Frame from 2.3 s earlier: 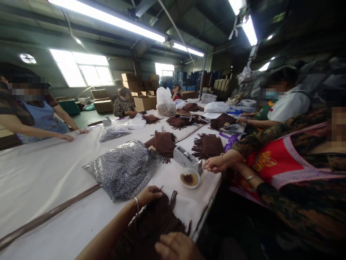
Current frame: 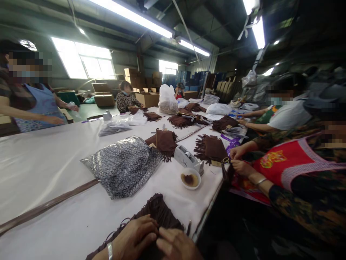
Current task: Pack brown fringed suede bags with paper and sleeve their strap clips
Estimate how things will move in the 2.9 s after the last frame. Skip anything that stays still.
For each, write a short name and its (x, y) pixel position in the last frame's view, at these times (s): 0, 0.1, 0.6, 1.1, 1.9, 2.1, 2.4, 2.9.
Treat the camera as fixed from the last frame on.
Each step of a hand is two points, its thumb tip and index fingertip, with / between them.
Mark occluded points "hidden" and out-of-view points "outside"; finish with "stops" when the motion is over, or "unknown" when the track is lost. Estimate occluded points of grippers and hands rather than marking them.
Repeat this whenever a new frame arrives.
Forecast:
folded brown fringed suede bag stack: (147, 227) (151, 228) (149, 228) (147, 236) (131, 240) (135, 241) (133, 249) (136, 248)
left hand: (157, 233)/(162, 240) (156, 228)/(160, 234) (152, 202)/(154, 195) (155, 211)/(157, 206) (164, 240)/(164, 241) (144, 225)/(145, 233) (124, 217)/(126, 213) (127, 226)/(131, 225)
right hand: (163, 252)/(155, 240) (174, 216)/(171, 202) (164, 204)/(162, 190) (168, 210)/(157, 199) (168, 227)/(164, 227) (170, 231)/(170, 237) (166, 218)/(152, 209) (163, 224)/(152, 216)

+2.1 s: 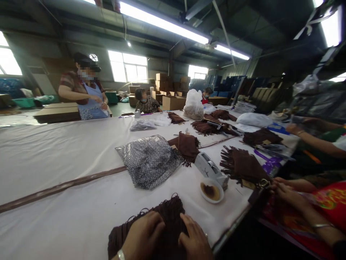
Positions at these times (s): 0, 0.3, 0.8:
folded brown fringed suede bag stack: (151, 233) (148, 239) (152, 240)
left hand: (162, 221)/(162, 229) (144, 207)/(145, 204) (146, 216)/(149, 216)
right hand: (184, 238)/(183, 244) (183, 222)/(170, 208) (178, 227)/(168, 215)

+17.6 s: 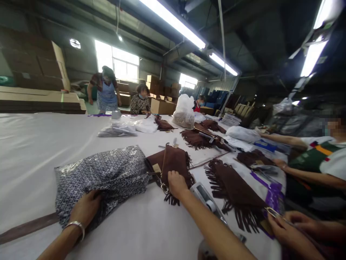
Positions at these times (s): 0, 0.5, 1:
brown fringed suede bags with metal clips: (176, 168) (175, 165) (184, 202)
plastic bag with black-and-white patterned contents: hidden (104, 179) (95, 185)
right hand: (172, 180)/(170, 176) (185, 156)/(182, 155) (199, 159)/(191, 154)

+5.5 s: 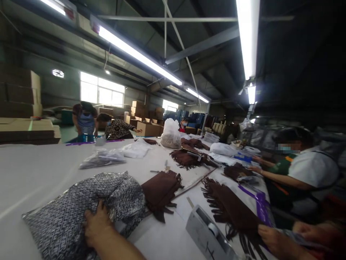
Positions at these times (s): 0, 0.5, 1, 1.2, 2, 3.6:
right hand: (83, 238)/(87, 230) outside unknown

